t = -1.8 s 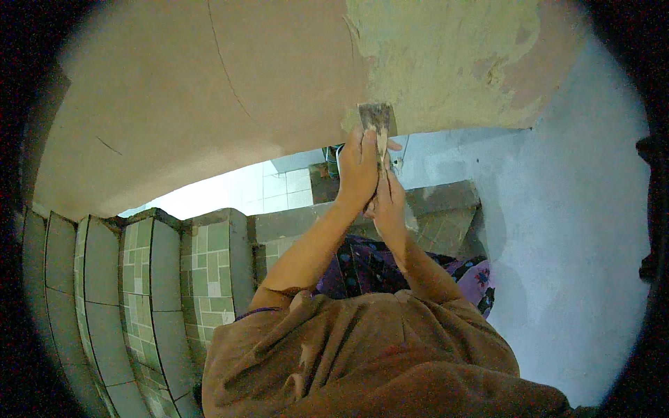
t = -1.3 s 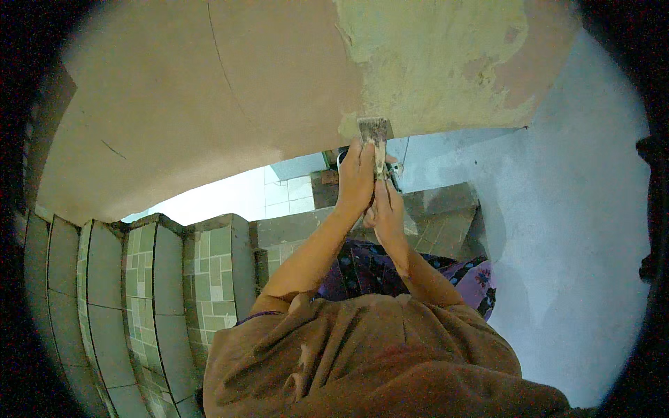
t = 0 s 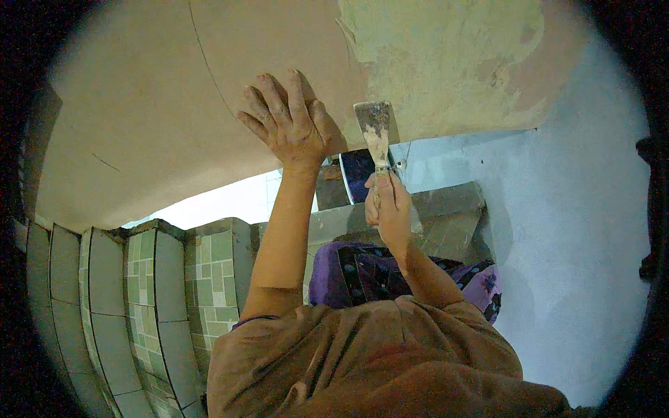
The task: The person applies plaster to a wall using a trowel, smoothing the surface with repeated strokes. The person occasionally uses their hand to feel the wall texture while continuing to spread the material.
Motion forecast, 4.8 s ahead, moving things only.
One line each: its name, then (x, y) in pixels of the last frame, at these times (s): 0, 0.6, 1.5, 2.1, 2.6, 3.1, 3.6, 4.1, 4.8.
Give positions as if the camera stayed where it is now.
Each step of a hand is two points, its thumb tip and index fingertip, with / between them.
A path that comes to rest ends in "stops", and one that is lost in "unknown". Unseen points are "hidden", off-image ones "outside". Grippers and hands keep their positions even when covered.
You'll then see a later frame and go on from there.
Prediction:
right hand: (381, 180)/(369, 189) (376, 188)/(371, 194) (372, 196)/(367, 194) (374, 188)/(366, 192) (372, 190)/(369, 192) (370, 188)/(366, 187) (366, 187)/(365, 183) (374, 190)/(367, 192) (383, 187)/(373, 193)

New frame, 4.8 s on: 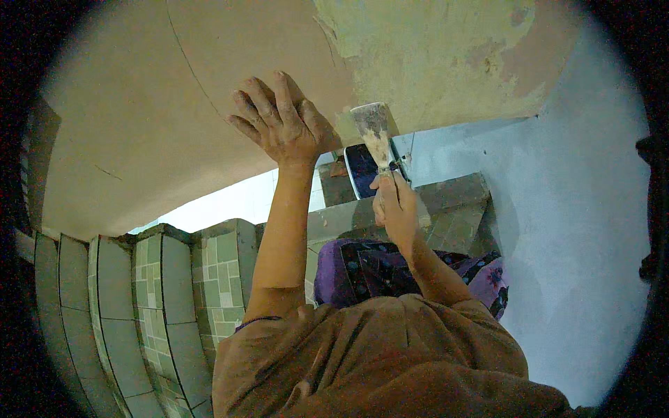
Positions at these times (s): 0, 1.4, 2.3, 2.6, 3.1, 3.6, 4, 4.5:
metal putty knife (scraper trowel): (380, 155) (427, 173) (548, 406) (540, 407) (556, 371) (573, 365) (554, 280) (497, 257)
left hand: (302, 101)/(278, 73) (297, 100)/(266, 76) (388, 25)/outside (398, 6)/outside (398, 6)/outside (406, 11)/outside (398, 13)/outside (413, 11)/outside
right hand: (383, 182)/(373, 189) (412, 200)/(412, 199) (554, 399)/(556, 390) (547, 406)/(545, 398) (555, 373)/(554, 362) (565, 368)/(562, 354) (543, 290)/(537, 288) (481, 275)/(487, 267)

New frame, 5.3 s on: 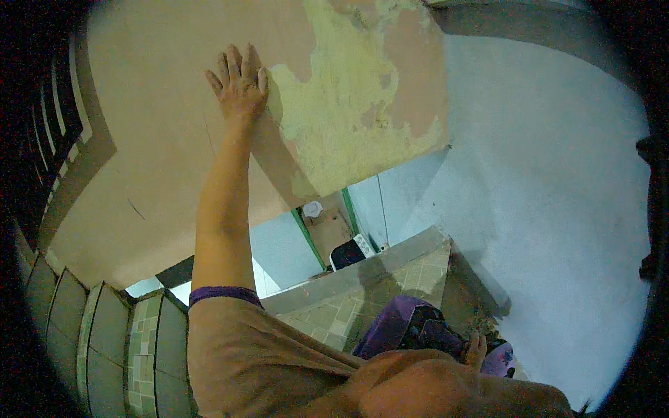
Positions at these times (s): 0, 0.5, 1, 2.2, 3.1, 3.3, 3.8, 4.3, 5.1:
metal putty knife (scraper trowel): (477, 327) (483, 331) (451, 248) (357, 70) (355, 49) (359, 40) hidden hidden hidden
left hand: (263, 69)/(247, 45) (266, 70)/(254, 46) (279, 66)/(269, 41) (284, 65)/(272, 42) (284, 68)/(267, 39) (287, 67)/(270, 39) (290, 64)/(276, 38) stops
right hand: (472, 338)/(472, 332) (472, 348)/(477, 339) (456, 271)/(461, 260) (363, 89)/(363, 77) (359, 68)/(362, 59) (360, 52)/(365, 43) outside outside outside

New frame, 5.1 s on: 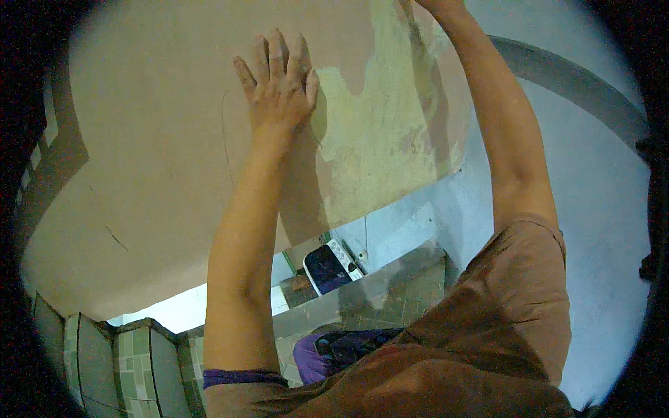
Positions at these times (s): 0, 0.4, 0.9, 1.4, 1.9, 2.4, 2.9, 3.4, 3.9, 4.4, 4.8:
left hand: (313, 71)/(302, 35) (316, 69)/(306, 32) (336, 34)/outside (350, 33)/outside (356, 31)/outside (363, 31)/outside (359, 28)/(351, 0) (358, 30)/outside (354, 29)/outside (360, 19)/outside (366, 6)/outside

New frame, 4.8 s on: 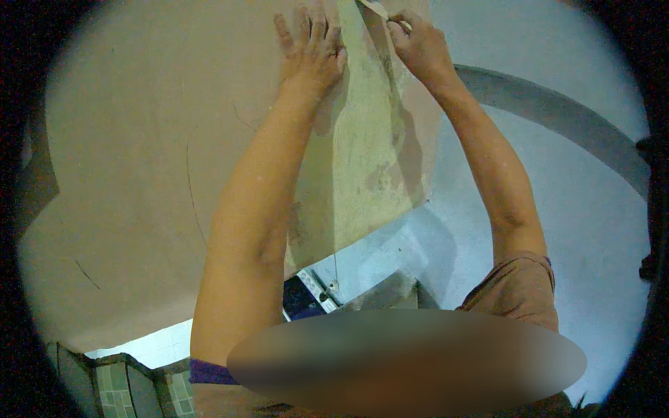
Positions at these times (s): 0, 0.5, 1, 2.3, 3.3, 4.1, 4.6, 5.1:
right hand: (387, 17)/(393, 11) outside outside outside outside outside outside outside

